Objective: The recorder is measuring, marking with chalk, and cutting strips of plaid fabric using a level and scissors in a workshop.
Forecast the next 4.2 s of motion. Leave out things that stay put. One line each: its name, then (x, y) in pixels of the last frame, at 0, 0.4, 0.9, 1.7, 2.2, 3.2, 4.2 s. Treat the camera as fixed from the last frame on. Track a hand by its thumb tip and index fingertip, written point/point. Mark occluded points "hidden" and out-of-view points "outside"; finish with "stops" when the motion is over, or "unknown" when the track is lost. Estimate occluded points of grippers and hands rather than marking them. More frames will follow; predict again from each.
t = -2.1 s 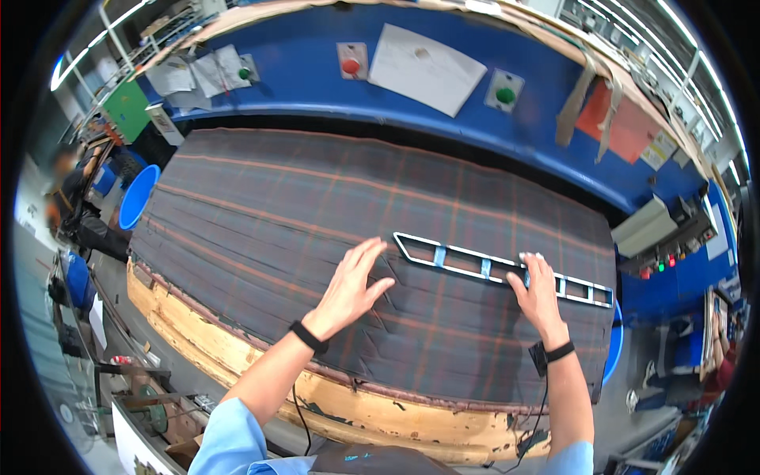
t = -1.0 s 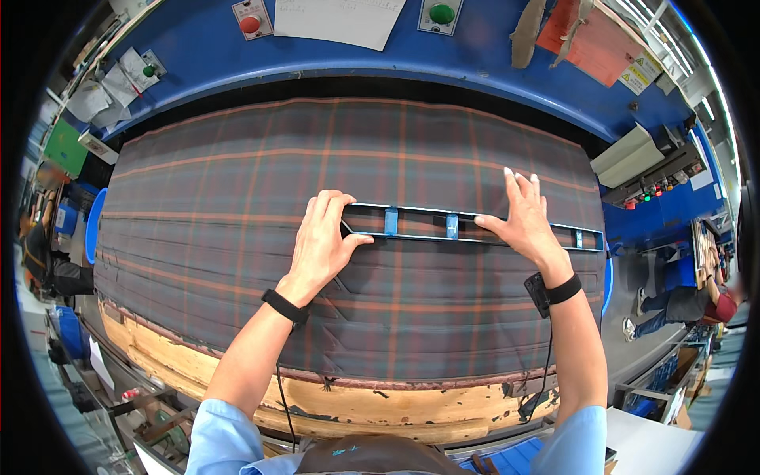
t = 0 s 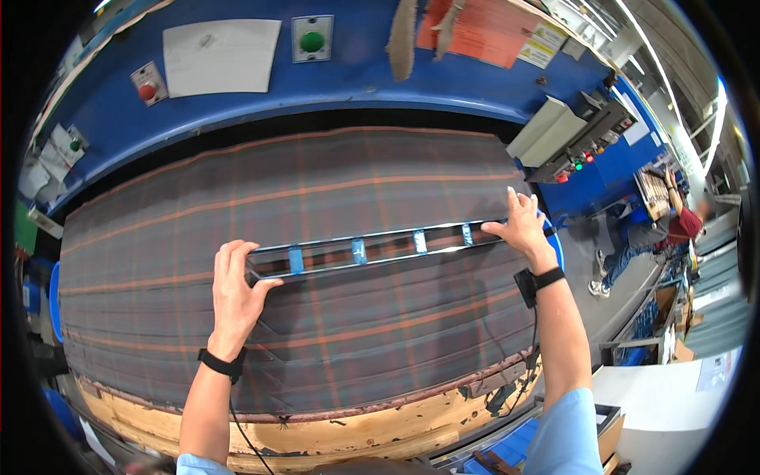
long blue metal cutting die: (398, 246) (395, 247) (397, 249) (529, 1) outside hidden hidden
left hand: (274, 283)/(253, 247) (263, 282)/(248, 242) (263, 285)/(242, 246) (239, 438)/(232, 431) (240, 440)/(236, 432) (297, 432)/(295, 421) (465, 373)/(473, 350)
right hand: (483, 228)/(510, 187) (485, 237)/(501, 194) (486, 252)/(487, 218) (639, 159)/(672, 133) (563, 20)/(595, 11) (593, 270)/(595, 253) (541, 346)/(529, 337)

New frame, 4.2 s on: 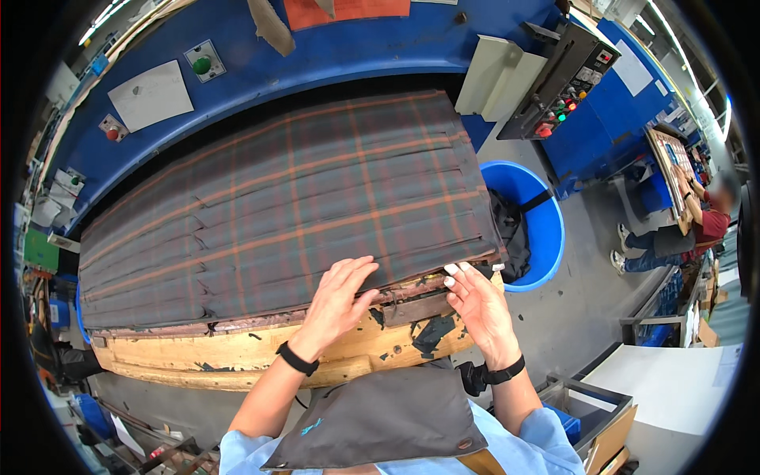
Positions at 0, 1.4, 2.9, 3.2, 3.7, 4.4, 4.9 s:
dark plaid fabric strip: (350, 264) (350, 264) (356, 325) (355, 328) (366, 284) (350, 246) (341, 277)
left hand: (373, 295)/(375, 266) (356, 293)/(374, 262) (335, 351)/(339, 289) (342, 347)/(338, 288) (348, 304)/(352, 260) (235, 283)/(236, 239) (410, 264)/(414, 207)
right hand: (472, 271)/(461, 262) (452, 243)/(443, 251) (367, 335)/(345, 308) (368, 334)/(346, 308) (460, 269)/(453, 257) (459, 220)/(456, 215) (457, 221)/(454, 213)

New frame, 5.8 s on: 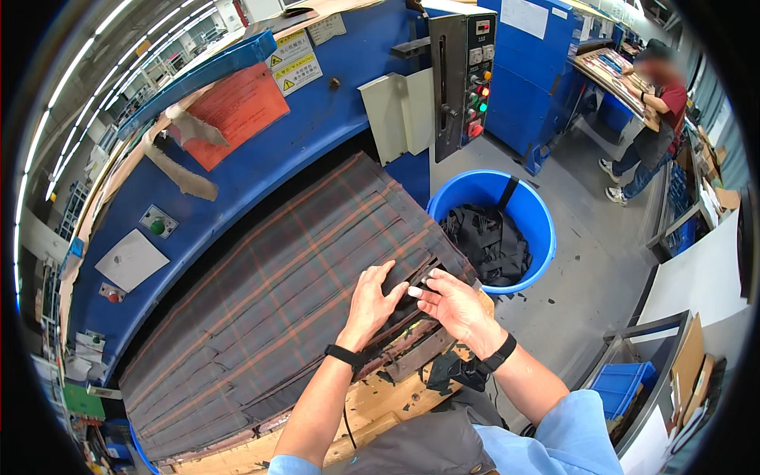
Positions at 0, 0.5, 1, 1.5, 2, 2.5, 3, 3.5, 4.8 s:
dark plaid fabric strip: (338, 350) (343, 344) (344, 336) (332, 330) (335, 344) (324, 364) stops
plaid fabric strip with orange stripe: (327, 308) (327, 308) (327, 308) (327, 308) (327, 308) (327, 308) (327, 308) (327, 313) (323, 325)
left hand: (405, 286)/(391, 261) (401, 279)/(391, 259) (402, 290)/(396, 263) (368, 329)/(355, 287) (258, 402)/(244, 378) (283, 379)/(260, 356) (287, 354)/(281, 330) (274, 347)/(268, 324) (246, 374)/(243, 344)
right hand: (432, 279)/(429, 273) (423, 283)/(416, 275) (408, 264)/(424, 249) (406, 281)/(401, 272) (458, 262)/(458, 263) (469, 254)/(474, 232) (395, 288)/(386, 267) (344, 301)/(336, 283) (399, 281)/(360, 269)

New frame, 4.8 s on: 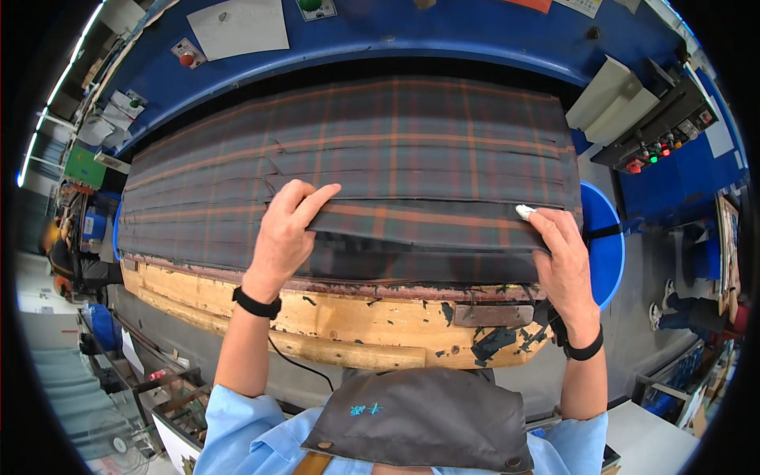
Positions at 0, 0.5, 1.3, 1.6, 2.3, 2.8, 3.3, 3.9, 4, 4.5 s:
plaid fabric strip with orange stripe: (422, 221) (413, 262) (399, 261) (384, 263) (390, 259) (401, 262) (391, 264) stops
dark plaid fabric strip: (418, 183) (418, 183) (418, 183) (418, 183) (418, 183) (418, 183) (407, 184) (401, 174) (403, 177) (397, 184)
left hand: (306, 221)/(332, 188) (322, 277)/(332, 240) (337, 234)/(332, 206) (254, 256)/(245, 242) (302, 270)/(283, 235) (319, 239)/(316, 211) (344, 197)/(353, 194) (342, 191)/(353, 182) (349, 201)/(368, 199) (285, 174)/(294, 183)
right hand: (542, 246)/(530, 210) (520, 276)/(511, 239) (520, 289)/(518, 249) (546, 268)/(559, 239) (539, 281)/(553, 246) (528, 276)/(536, 237) (438, 200)/(436, 175) (424, 180)/(415, 159) (431, 177)/(416, 154) (489, 201)/(464, 146)

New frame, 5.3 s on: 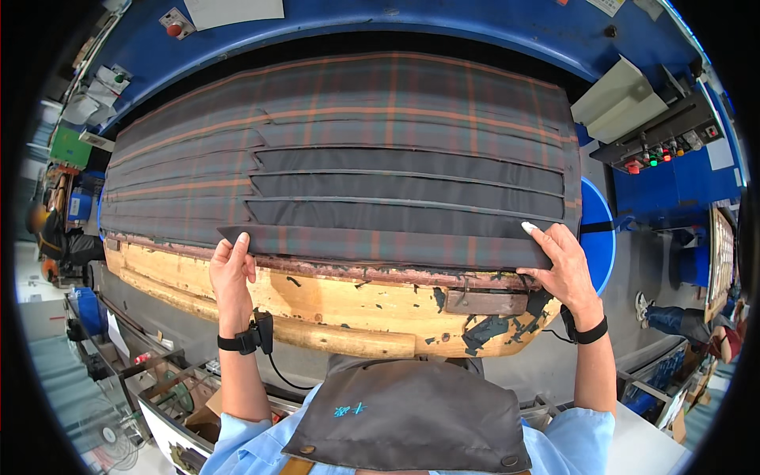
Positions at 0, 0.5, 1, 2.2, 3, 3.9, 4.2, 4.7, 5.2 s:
dark plaid fabric strip: (386, 246) (413, 249) (417, 250) (398, 255) (398, 255) (398, 255) (398, 255) hidden hidden
dark plaid fabric strip: (404, 134) (404, 134) (404, 134) (404, 134) (405, 146) (385, 161) (364, 162) (395, 234) (400, 243)
left hand: (240, 234)/(237, 249) (308, 263)/(307, 218) (314, 261)/(322, 223) (307, 180)/(313, 163) (347, 136)/(354, 139) (312, 131)/(326, 136) (231, 147)/(237, 150) (248, 222)/(250, 233) (249, 233)/(248, 240)
right hand: (526, 272)/(530, 226) (523, 276)/(527, 232) (525, 275)/(527, 237) (552, 164)/(555, 146) (419, 127)/(411, 97) (406, 163)/(414, 140) (504, 200)/(509, 164) (534, 266)/(538, 233) (549, 248)/(549, 240)

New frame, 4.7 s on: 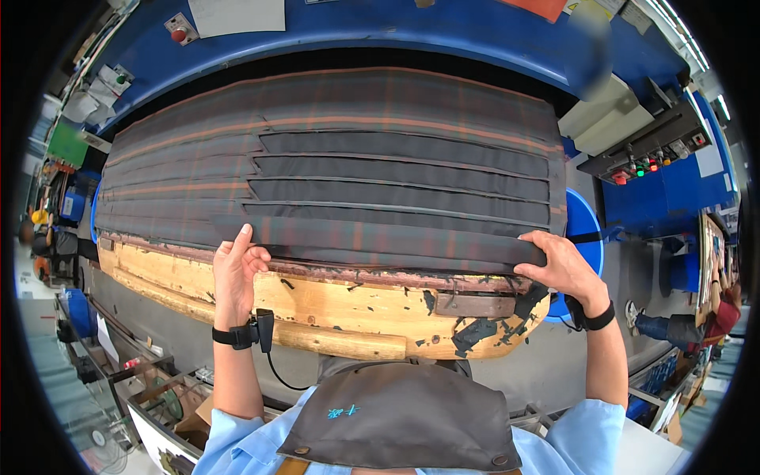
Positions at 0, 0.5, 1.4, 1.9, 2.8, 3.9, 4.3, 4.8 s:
dark plaid fabric strip: (386, 240) (392, 250) (408, 253) (385, 257) (385, 257) (385, 257) hidden hidden
plaid fabric strip with orange stripe: (410, 122) (410, 122) (410, 122) (410, 122) (399, 120) (385, 148) (378, 248) (397, 250)
left hand: (246, 224)/(247, 235) (246, 236)/(244, 243) (261, 259)/(260, 225) (258, 207)/(260, 185) (340, 120)/(344, 119) (223, 145)/(228, 163) (248, 227)/(245, 238) (243, 230)/(243, 238)
right hand: (520, 269)/(524, 238) (535, 252)/(535, 245) (539, 281)/(545, 246) (548, 210)/(555, 182) (387, 130)/(393, 109) (566, 190)/(544, 130) (533, 268)/(515, 234) (543, 271)/(546, 235)

